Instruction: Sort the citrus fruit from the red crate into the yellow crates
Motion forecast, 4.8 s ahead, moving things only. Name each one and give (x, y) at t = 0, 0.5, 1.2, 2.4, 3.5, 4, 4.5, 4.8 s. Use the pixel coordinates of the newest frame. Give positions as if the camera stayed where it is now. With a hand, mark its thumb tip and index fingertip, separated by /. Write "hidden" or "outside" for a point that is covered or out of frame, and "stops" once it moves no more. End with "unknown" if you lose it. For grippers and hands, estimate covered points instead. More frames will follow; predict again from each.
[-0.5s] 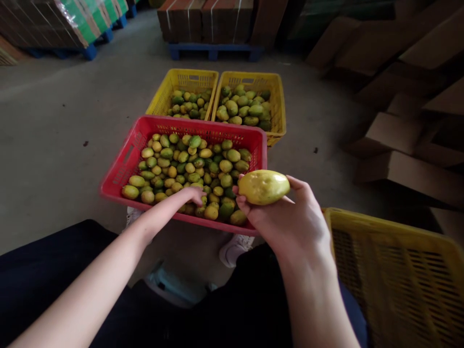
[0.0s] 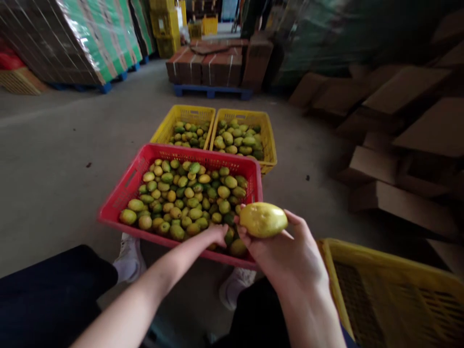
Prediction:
large yellow oblong lemon: (262, 219) (244, 198) (201, 191) (201, 201) (182, 185) (154, 187) (158, 191) (168, 190)
ridged green lemon: hidden hidden (170, 183) (173, 184) (164, 200) (184, 193) stops
right hand: (279, 206)/(260, 200) (258, 187)/(247, 187) (186, 198)/(202, 183) (207, 180)/(191, 194) (156, 212)/(163, 182) (176, 201)/(186, 182) (184, 204)/(185, 191) (176, 200)/(190, 183)

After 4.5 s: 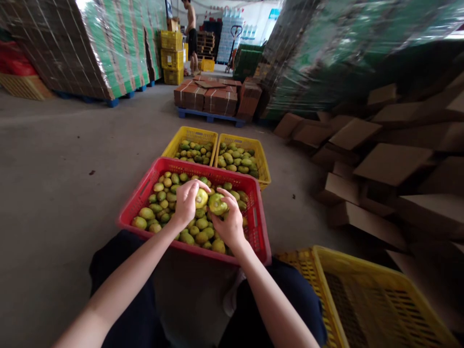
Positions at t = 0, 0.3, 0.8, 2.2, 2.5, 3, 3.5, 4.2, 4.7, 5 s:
large yellow oblong lemon: (200, 197) (197, 199) (199, 193) (197, 183) (198, 186) (206, 188) (205, 186) (201, 186) (157, 185) (151, 188)
ridged green lemon: (218, 204) (216, 201) (227, 201) (236, 187) (231, 189) (226, 191) (228, 190) (226, 191) (196, 190) hidden
left hand: (196, 183)/(206, 191) (193, 177)/(201, 184) (196, 177)/(202, 180) (194, 176)/(203, 165) (192, 177)/(199, 167) (199, 176)/(205, 170) (198, 179)/(204, 169) (195, 179)/(200, 169) (151, 180)/(155, 168) (145, 182)/(150, 171)
right hand: (213, 210)/(218, 199) (209, 206)/(218, 194) (238, 189)/(227, 192) (243, 185)/(236, 175) (241, 185)/(235, 175) (240, 186)/(235, 177) (237, 188)/(233, 176) (234, 182)/(230, 177) (201, 174)/(198, 174) (207, 174)/(208, 173)

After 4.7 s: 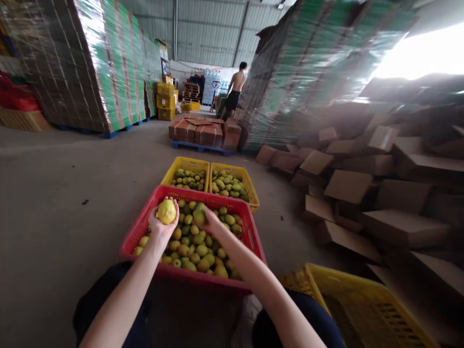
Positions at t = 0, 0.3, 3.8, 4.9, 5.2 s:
large yellow-green lemon: hidden hidden (239, 214) (229, 223) (227, 227)
small light green lemon: hidden hidden (194, 229) (210, 218) (209, 222)
left hand: (162, 207)/(164, 197) (156, 210)/(160, 200) (204, 238)/(197, 235) (214, 228)/(213, 210) (208, 228)/(214, 214)
right hand: (203, 201)/(200, 201) (209, 201)/(209, 200) (247, 212)/(233, 208) (226, 229)/(235, 212) (225, 232)/(234, 216)

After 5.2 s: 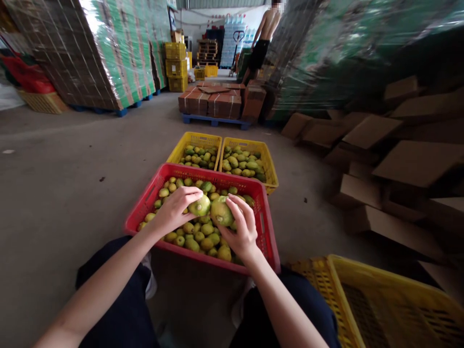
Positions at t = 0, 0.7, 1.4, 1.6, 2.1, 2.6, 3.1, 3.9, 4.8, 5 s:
large yellow-green lemon: (222, 212) (219, 216) (236, 202) (234, 203) (232, 198) (225, 213) (229, 212) (228, 217) (225, 217) (226, 210)
small light green lemon: (199, 205) (203, 200) (212, 199) (211, 199) (211, 193) (209, 202) (207, 203) (200, 203) (202, 209) (200, 201)
left hand: (200, 211)/(204, 196) (200, 184)/(210, 204) (215, 211)/(218, 190) (215, 213)/(211, 189) (206, 193)/(211, 185) (210, 192)/(208, 198) (206, 188)/(211, 198) (199, 190)/(207, 196) (203, 184)/(212, 204) (196, 191)/(206, 193)
right hand: (221, 217)/(229, 200) (229, 203)/(219, 210) (225, 210)/(248, 192) (224, 212)/(243, 195) (238, 201)/(236, 193) (227, 198)/(224, 203) (232, 199)/(225, 203) (234, 201)/(225, 205) (235, 197)/(222, 205) (233, 200)/(226, 196)

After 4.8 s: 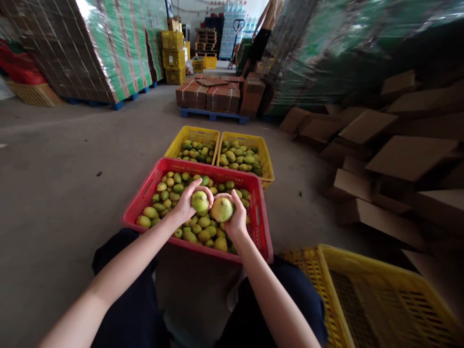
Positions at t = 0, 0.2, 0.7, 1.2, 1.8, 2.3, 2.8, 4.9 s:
large yellow-green lemon: (222, 209) (223, 203) (225, 203) (228, 205) (230, 207) (230, 207) (231, 216) (225, 201)
small light green lemon: (199, 201) (198, 194) (201, 195) (199, 193) (202, 192) (201, 198) (198, 205) hidden
left hand: (200, 178)/(209, 196) (194, 184)/(204, 186) (197, 188)/(207, 190) (201, 181)/(205, 185) (203, 180)/(206, 186) (201, 186)/(208, 188) (205, 191)/(208, 207) (181, 187)/(187, 193)
right hand: (231, 190)/(219, 198) (230, 193)/(223, 189) (229, 189)/(217, 196) (231, 189)/(227, 191) (233, 191)/(230, 194) (233, 191)/(233, 196) (238, 198)/(229, 206) (231, 190)/(227, 192)

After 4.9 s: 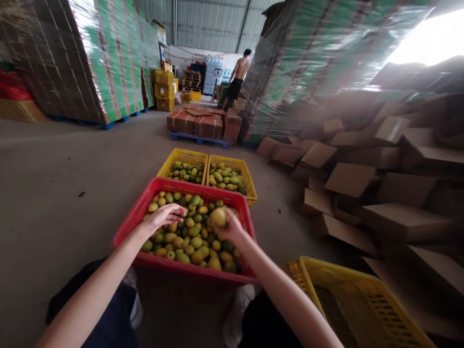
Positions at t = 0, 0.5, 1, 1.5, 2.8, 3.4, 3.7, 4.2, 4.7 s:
golden yellow lemon: hidden hidden hidden hidden (241, 210) (225, 219) (224, 215) (220, 215) (216, 223)
pale yellow lemon: hidden hidden hidden hidden (178, 238) (189, 208) (195, 211) (200, 214) (199, 222)
left hand: (180, 206)/(184, 211) (182, 212)/(184, 218) (187, 242)/(183, 238) (189, 225)/(184, 224) (184, 232)/(181, 230) (187, 198)/(195, 206) (204, 222)/(198, 202) (208, 226)/(204, 203) (201, 209)/(206, 218)
right hand: (223, 208)/(220, 210) (235, 214)/(230, 211) (242, 211)/(239, 206) (241, 208)/(241, 203) (246, 203)/(243, 204) (224, 219)/(223, 206) (218, 222)/(224, 205) (214, 225)/(220, 205) (218, 212)/(213, 215)

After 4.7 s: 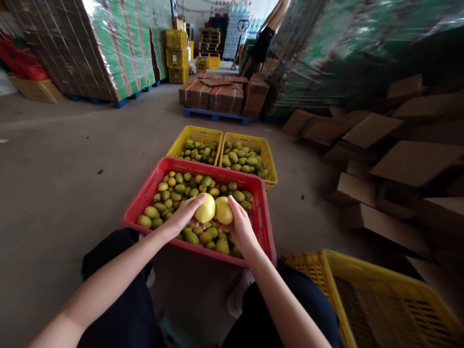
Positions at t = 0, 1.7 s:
right hand: (227, 198)/(221, 201) (197, 229)/(197, 204)

